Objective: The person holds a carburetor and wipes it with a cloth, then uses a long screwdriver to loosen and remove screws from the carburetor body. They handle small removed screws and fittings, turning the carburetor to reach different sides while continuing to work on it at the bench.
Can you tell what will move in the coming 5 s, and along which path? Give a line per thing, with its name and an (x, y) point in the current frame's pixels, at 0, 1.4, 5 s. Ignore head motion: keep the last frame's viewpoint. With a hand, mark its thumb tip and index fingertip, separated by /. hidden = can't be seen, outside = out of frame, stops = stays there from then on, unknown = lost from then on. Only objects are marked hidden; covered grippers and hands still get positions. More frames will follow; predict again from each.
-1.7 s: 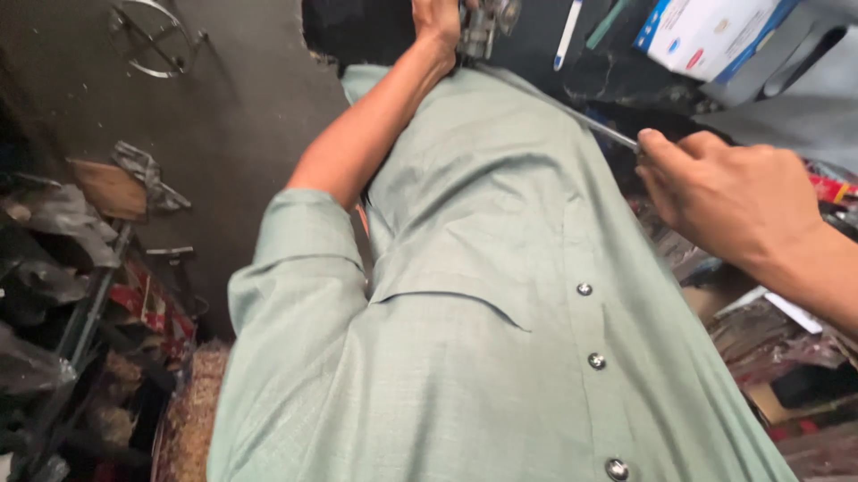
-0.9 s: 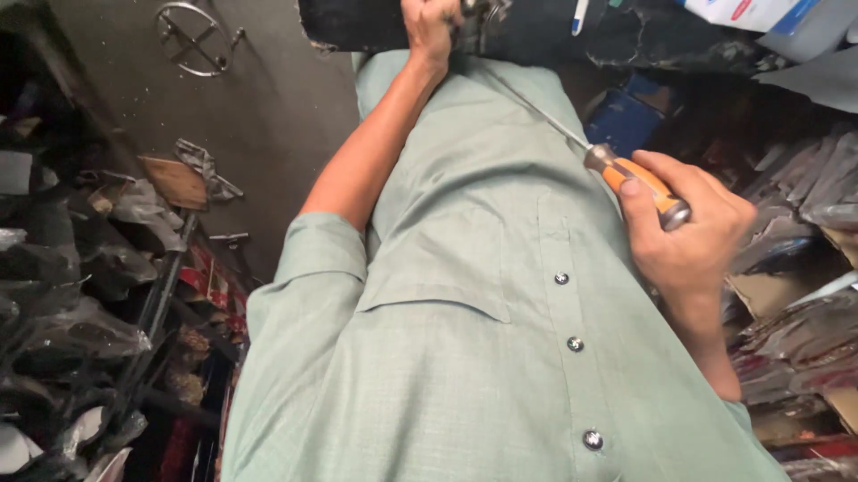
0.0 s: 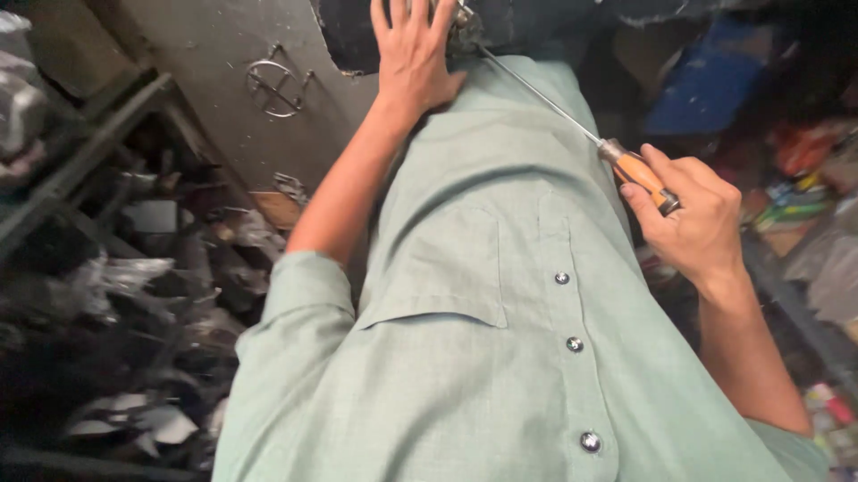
metal carburetor: (460, 27) outside hidden
long orange-handled screwdriver: (585, 131) (618, 106) (606, 57)
left hand: (455, 64)/outside outside unknown
right hand: (623, 189)/(644, 153) (583, 183)/(594, 162) (720, 99)/(717, 59)

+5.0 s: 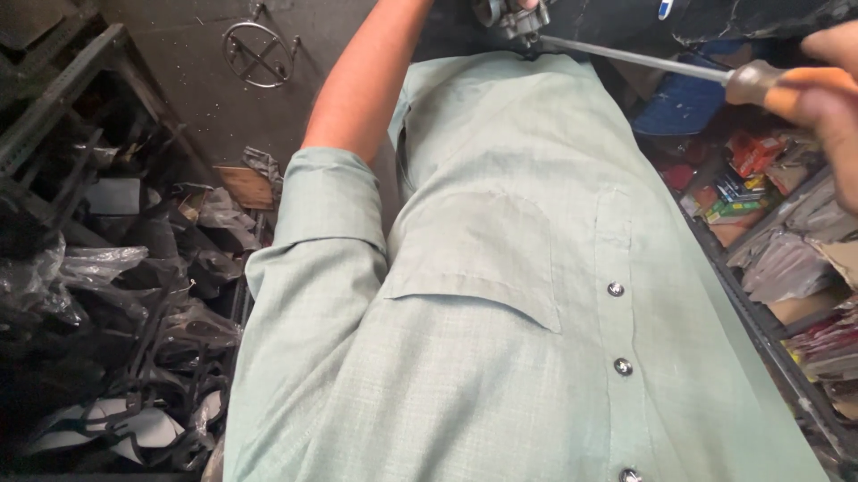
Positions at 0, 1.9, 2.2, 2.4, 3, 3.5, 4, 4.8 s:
metal carburetor: hidden hidden hidden hidden (540, 63) (611, 200) (628, 205) (644, 208)
long orange-handled screwdriver: (711, 74) (729, 86) (761, 82) (787, 78) outside (800, 95) stops
small metal screw: hidden hidden hidden hidden (603, 92) (685, 223) (726, 233) (841, 223)
right hand: (788, 107)/(791, 61) (789, 130)/(819, 52) unknown

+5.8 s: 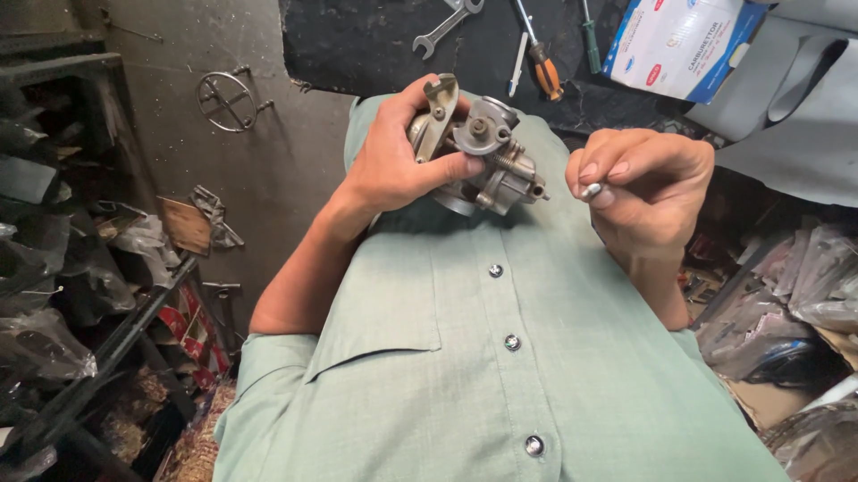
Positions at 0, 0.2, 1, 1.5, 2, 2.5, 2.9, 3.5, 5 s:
metal carburetor: (479, 150) (480, 155) (480, 150) (477, 153) (474, 148) (450, 83) (424, 43) (417, 65) (432, 60)
small metal screw: (590, 191) (580, 185) (576, 155) (575, 173) (579, 168) (555, 157) (582, 142) hidden hidden
stained white cloth: hidden hidden hidden hidden hidden hidden hidden outside (602, 72)
left hand: (477, 167)/(465, 116) (478, 175)/(466, 119) (470, 171)/(469, 114) (469, 179)/(471, 115) (468, 173)/(468, 112) (454, 103)/(430, 49) (428, 59)/(392, 8) (420, 96)/(372, 11) (575, 148)/(558, 138)
right hand: (596, 193)/(619, 177) (585, 191)/(610, 175) (597, 159)/(586, 141) (577, 193)/(595, 168) (570, 195)/(590, 165) (549, 167)/(572, 158) (575, 150)/(593, 143) outside (612, 134)/(580, 129)

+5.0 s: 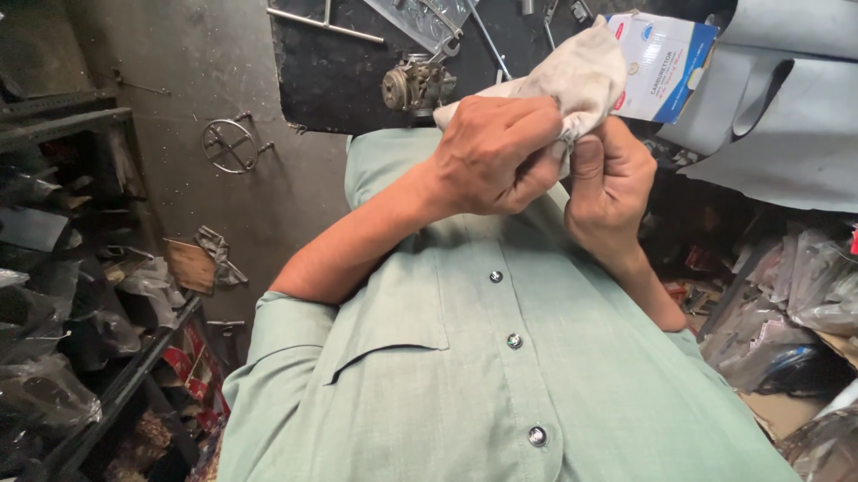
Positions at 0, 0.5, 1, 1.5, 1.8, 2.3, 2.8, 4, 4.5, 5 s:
metal carburetor: (417, 84) (417, 84) (417, 84) (432, 73) (422, 70) (395, 162) (432, 130) (460, 197) (475, 163) (478, 154)
small metal screw: hidden (600, 150) (612, 177) (615, 183) (638, 151) (542, 147) hidden hidden hidden (601, 145)
stained white cloth: (570, 83) (552, 95) (514, 41) stops
left hand: (554, 150)/(539, 142) (527, 63)/(530, 90) (455, 79)/(406, 32) (435, 99)/(399, 60) (423, 93)/(397, 68) (439, 220)/(424, 110) (466, 200)/(422, 122) (488, 227)/(386, 104) (501, 230)/(422, 111) (499, 228)/(431, 126)
right hand: (585, 136)/(558, 136) (590, 138)/(620, 148) (598, 188)/(623, 165) (638, 198)/(612, 177) (657, 169)/(640, 149) (560, 142)/(562, 135) (532, 156)/(526, 143) (561, 150)/(545, 99) (536, 148)/(533, 119) (606, 142)/(621, 128)

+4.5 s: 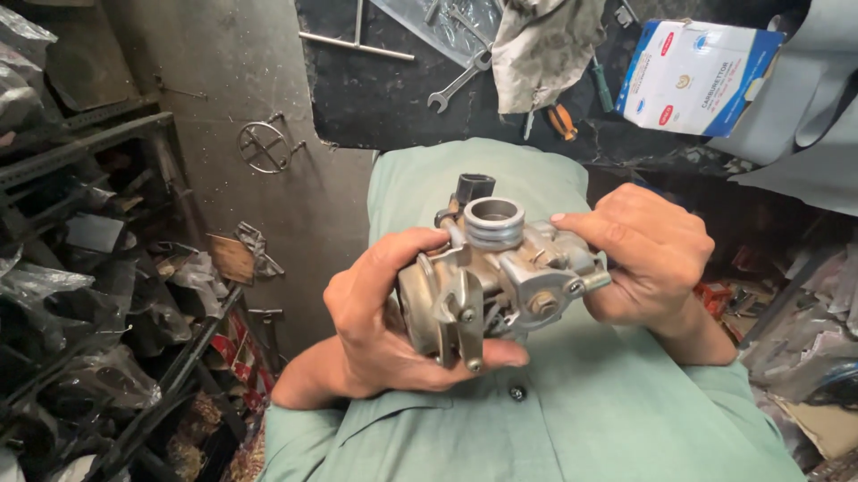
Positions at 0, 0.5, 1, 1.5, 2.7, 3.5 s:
metal carburetor: (493, 272) (496, 316) (504, 338) (504, 387) (381, 290) (295, 332)
long orange-handled screwdriver: (554, 110) (554, 110) (554, 110) (554, 110) hidden (589, 174)
small metal screw: hidden (638, 243) (606, 273) hidden hidden hidden
left hand: (518, 353)/(436, 228) (517, 342)/(445, 248) (518, 345)/(446, 254) (511, 334)/(448, 249) (351, 188)/(421, 132) (350, 157)/(413, 128)
right hand: (564, 235)/(562, 210) (644, 241)/(663, 228) (605, 262)/(631, 271) (581, 265)/(608, 261) (487, 222)/(506, 192) (628, 204)/(623, 199)

